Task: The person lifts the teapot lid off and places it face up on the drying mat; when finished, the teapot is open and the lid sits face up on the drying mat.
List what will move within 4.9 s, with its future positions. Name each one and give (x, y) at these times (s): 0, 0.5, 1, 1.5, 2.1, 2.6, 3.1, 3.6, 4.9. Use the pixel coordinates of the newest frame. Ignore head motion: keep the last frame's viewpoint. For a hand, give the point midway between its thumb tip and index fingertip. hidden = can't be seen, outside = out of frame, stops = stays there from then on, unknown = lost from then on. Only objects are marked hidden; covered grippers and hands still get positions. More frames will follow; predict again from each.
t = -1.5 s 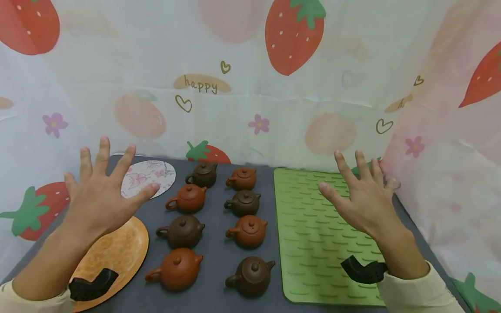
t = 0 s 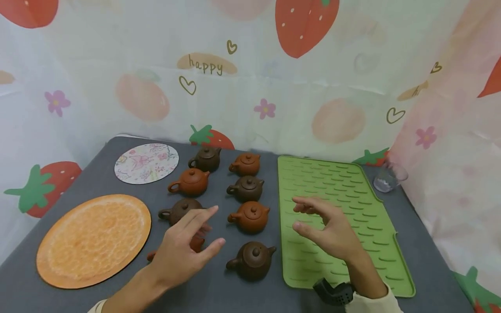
dark brown teapot lid: (256, 254) (256, 254) (256, 254) (256, 254) (253, 255) (255, 247) (264, 237) (275, 225) (355, 232)
left hand: (221, 219) (236, 237) (237, 250) (238, 255) stops
right hand: (289, 208) (274, 219) (258, 231) (255, 237) (250, 246) (257, 237) (268, 230) (276, 215) (348, 224)

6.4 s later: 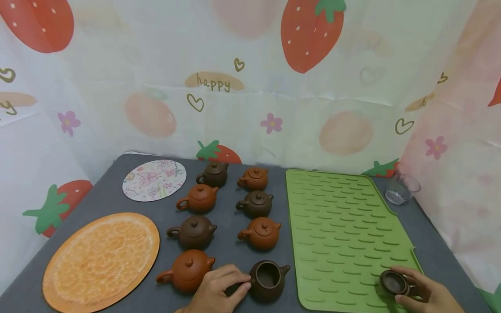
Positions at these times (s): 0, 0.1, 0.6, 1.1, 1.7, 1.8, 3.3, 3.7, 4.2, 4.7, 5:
left hand: (249, 275) (249, 275) (249, 275) (251, 274) (235, 259) (231, 257) (171, 251) (171, 256) (173, 258) (174, 262) (175, 262)
right hand: (378, 270) (379, 271) (379, 274) (376, 268) (381, 246) (379, 243) (271, 235) (233, 233) (204, 237) (192, 245) (187, 252)

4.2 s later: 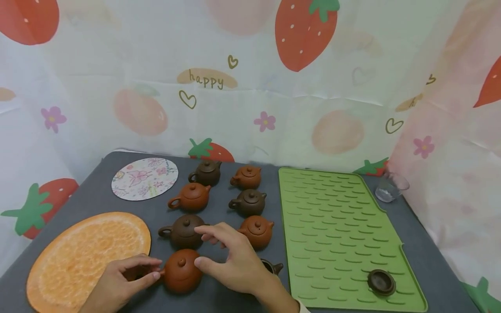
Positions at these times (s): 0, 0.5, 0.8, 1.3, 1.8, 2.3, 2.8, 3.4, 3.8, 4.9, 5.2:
large red-brown teapot lid: (182, 263) (182, 263) (182, 263) (180, 265) (180, 262) (184, 255) (201, 241) (247, 229) (277, 237) (339, 260) (341, 262)
right hand: (197, 237) (184, 245) (180, 253) (178, 257) (184, 251) (195, 246) (207, 224) (251, 217) (274, 226) (329, 249) (330, 251)

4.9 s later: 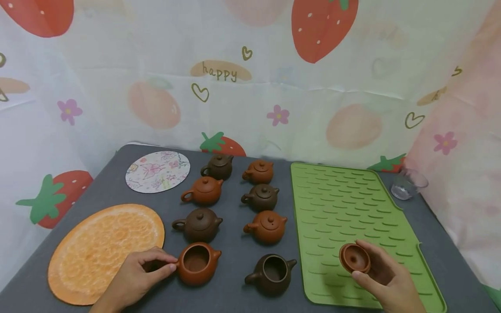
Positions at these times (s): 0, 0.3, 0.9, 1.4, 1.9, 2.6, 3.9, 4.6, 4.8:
left hand: (181, 255) (180, 255) (181, 255) (181, 255) (180, 254) (196, 218) (249, 203) (253, 213) (254, 216)
right hand: (344, 247) (344, 249) (340, 255) (338, 256) (340, 253) (346, 219) (278, 195) (267, 206) (267, 209)

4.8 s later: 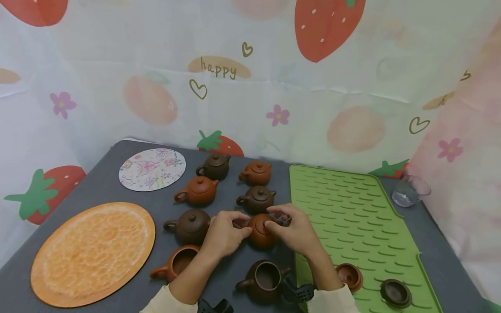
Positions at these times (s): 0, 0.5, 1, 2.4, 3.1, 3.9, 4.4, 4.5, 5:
small red-brown teapot lid: (264, 225) (264, 225) (265, 224) (282, 210) (305, 203) (347, 219) (381, 229) (386, 230) (386, 242)
right hand: (262, 212) (260, 218) (263, 214) (277, 202) (295, 199) (335, 213) (366, 222) (369, 223) (369, 234)

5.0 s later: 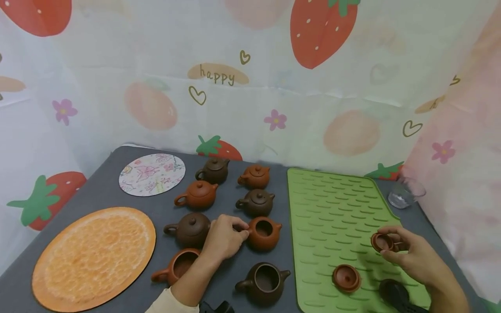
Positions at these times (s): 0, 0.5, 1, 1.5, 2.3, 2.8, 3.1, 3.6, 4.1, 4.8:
small red-brown teapot lid: (382, 243) (380, 250) stops
left hand: (248, 224) (247, 225) (247, 224) (246, 219) (239, 208) (197, 197) (181, 205) (178, 212) (179, 216) (179, 219)
right hand: (366, 235) (364, 242) (365, 246) (372, 238) (372, 229) (358, 218) (340, 217) (318, 205) (285, 197) (245, 197)

